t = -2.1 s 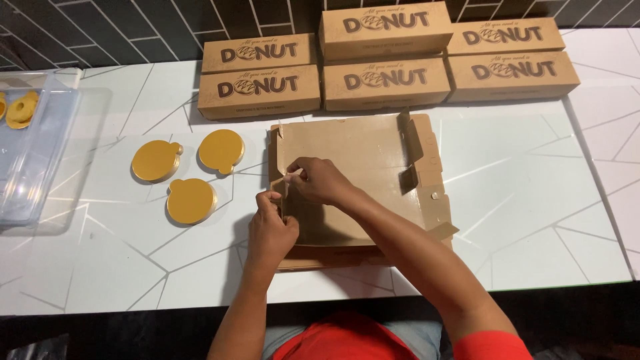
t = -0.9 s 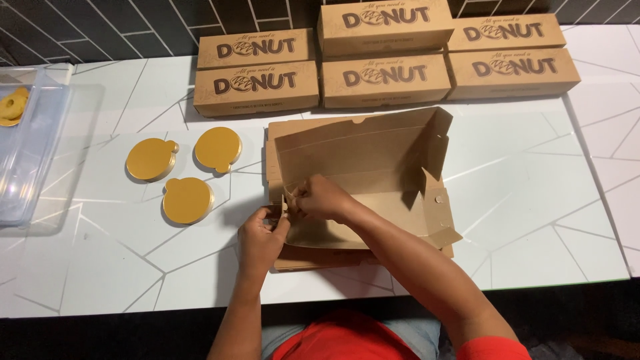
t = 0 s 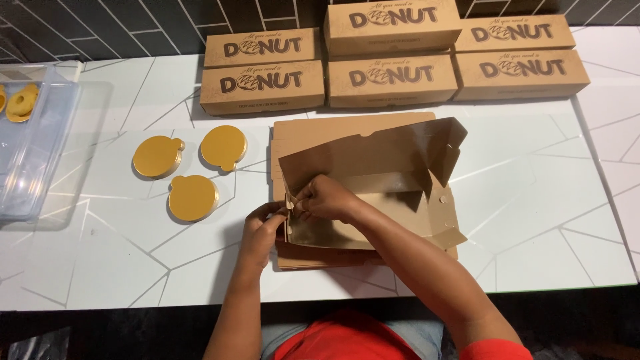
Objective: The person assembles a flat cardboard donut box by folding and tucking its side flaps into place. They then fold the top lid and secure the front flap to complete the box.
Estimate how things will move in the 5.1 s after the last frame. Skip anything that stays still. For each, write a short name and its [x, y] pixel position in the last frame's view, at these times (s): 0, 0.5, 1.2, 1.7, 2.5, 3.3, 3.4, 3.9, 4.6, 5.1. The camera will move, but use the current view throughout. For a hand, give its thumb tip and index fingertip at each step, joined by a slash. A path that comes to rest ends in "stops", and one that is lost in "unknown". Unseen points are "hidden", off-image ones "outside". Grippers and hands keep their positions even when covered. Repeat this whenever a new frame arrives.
open brown cardboard donut box: [368, 188] [366, 189] [364, 184] [366, 187] [364, 188] [364, 184] [364, 184] [363, 186] [357, 175] [358, 174]
left hand: [286, 211]/[289, 206] [290, 211]/[290, 207] [293, 203]/[292, 210] [288, 206]/[289, 211] [292, 205]/[287, 216] [299, 210]/[286, 237] [292, 213]/[281, 233] [286, 214]/[282, 225] [286, 198]/[270, 190] [327, 215]/[321, 211]
right hand: [298, 206]/[296, 206] [298, 210]/[293, 210] [293, 209]/[288, 212] [298, 205]/[294, 213] [285, 216]/[288, 211] [297, 206]/[290, 206] [296, 209]/[293, 202] [435, 184]/[436, 190] [423, 185]/[429, 163] [424, 181]/[424, 172]

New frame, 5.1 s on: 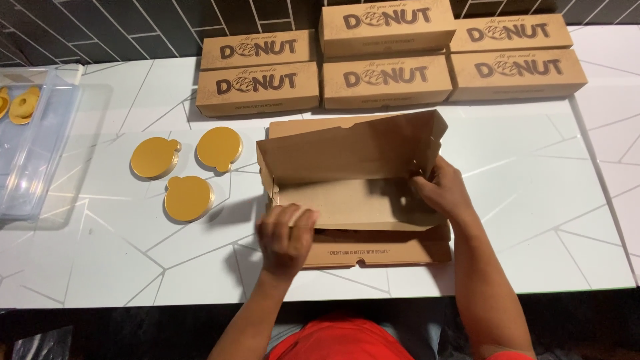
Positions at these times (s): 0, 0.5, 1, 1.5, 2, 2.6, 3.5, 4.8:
left hand: [318, 216]/[312, 212] [391, 227]/[383, 212] [390, 225]/[384, 210] [345, 222]/[360, 205] [371, 237]/[373, 218] [383, 251]/[374, 217] stops
right hand: [417, 182]/[418, 173] [423, 184]/[418, 174] [414, 183]/[416, 178] [416, 185]/[412, 175] [436, 187]/[438, 172] [429, 200]/[439, 193] [422, 217]/[414, 191] [426, 170]/[434, 162]

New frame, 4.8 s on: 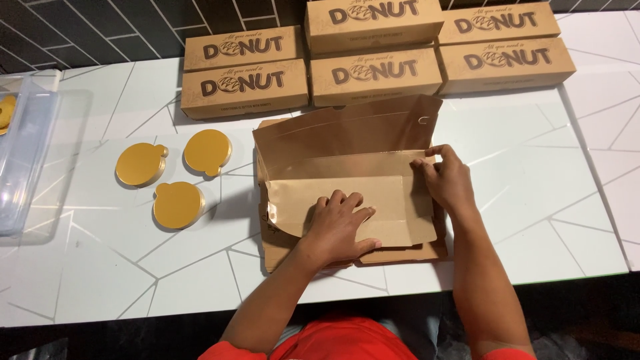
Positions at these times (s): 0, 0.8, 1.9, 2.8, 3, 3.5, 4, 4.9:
left hand: [378, 244]/[372, 213] [379, 242]/[372, 213] [378, 240]/[370, 212] [378, 243]/[371, 212] [376, 251]/[371, 213] [378, 251]/[372, 212] [382, 243]/[371, 212] [387, 234]/[366, 211]
right hand: [419, 164]/[427, 156] [419, 162]/[426, 157] [419, 221]/[422, 189] [412, 250]/[410, 196] [414, 250]/[405, 207] [426, 226]/[422, 213] [421, 230]/[410, 218] [409, 210]/[409, 207]

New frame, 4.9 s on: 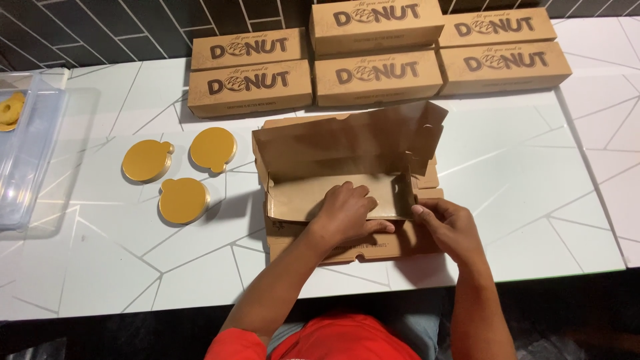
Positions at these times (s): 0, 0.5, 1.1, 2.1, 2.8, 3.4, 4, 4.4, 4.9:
left hand: [390, 230]/[369, 209] [406, 231]/[408, 176] [404, 234]/[391, 190] [402, 235]/[402, 183] [403, 215]/[403, 200] [404, 208]/[412, 205] [407, 205]/[414, 200] [402, 216]/[415, 180] [399, 207]/[417, 175]
right hand: [412, 207]/[412, 204] [412, 198]/[409, 205] [416, 202]/[410, 209] [421, 203]/[418, 208] [421, 201]/[417, 207] [419, 203]/[418, 206] [420, 203]/[420, 205] [421, 201]/[423, 194] [424, 223]/[421, 218]

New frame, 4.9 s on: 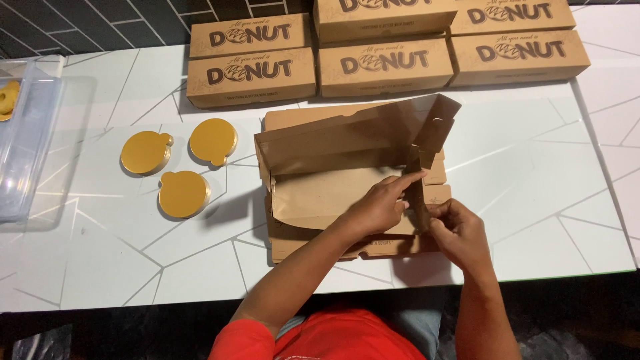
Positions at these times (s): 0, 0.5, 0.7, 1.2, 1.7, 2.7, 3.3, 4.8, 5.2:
left hand: [404, 204]/[423, 171] [402, 202]/[422, 167] [402, 202]/[426, 169] [400, 206]/[422, 170] [394, 211]/[407, 196] [410, 212]/[400, 216] [409, 212]/[408, 208] [383, 219]/[380, 214] [375, 222]/[389, 211]
right hand: [429, 220]/[426, 215] [418, 211]/[433, 206] [427, 216]/[433, 218] [418, 207]/[427, 206] [420, 197]/[433, 203] [433, 195]/[427, 200] [426, 194]/[424, 200] [429, 168]/[431, 167] [427, 175]/[428, 171]

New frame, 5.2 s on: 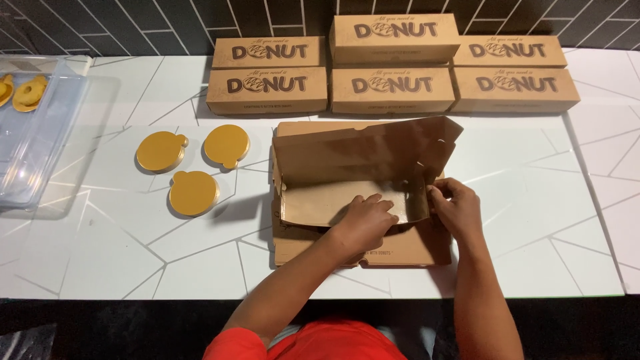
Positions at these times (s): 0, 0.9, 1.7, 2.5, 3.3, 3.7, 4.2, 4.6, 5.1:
left hand: [376, 234]/[391, 225] [406, 236]/[392, 226] [405, 233]/[394, 222] [424, 227]/[403, 200] [421, 188]/[411, 191] [412, 186]/[408, 196] [412, 188]/[409, 198] [419, 192]/[410, 195] [419, 192]/[412, 200]

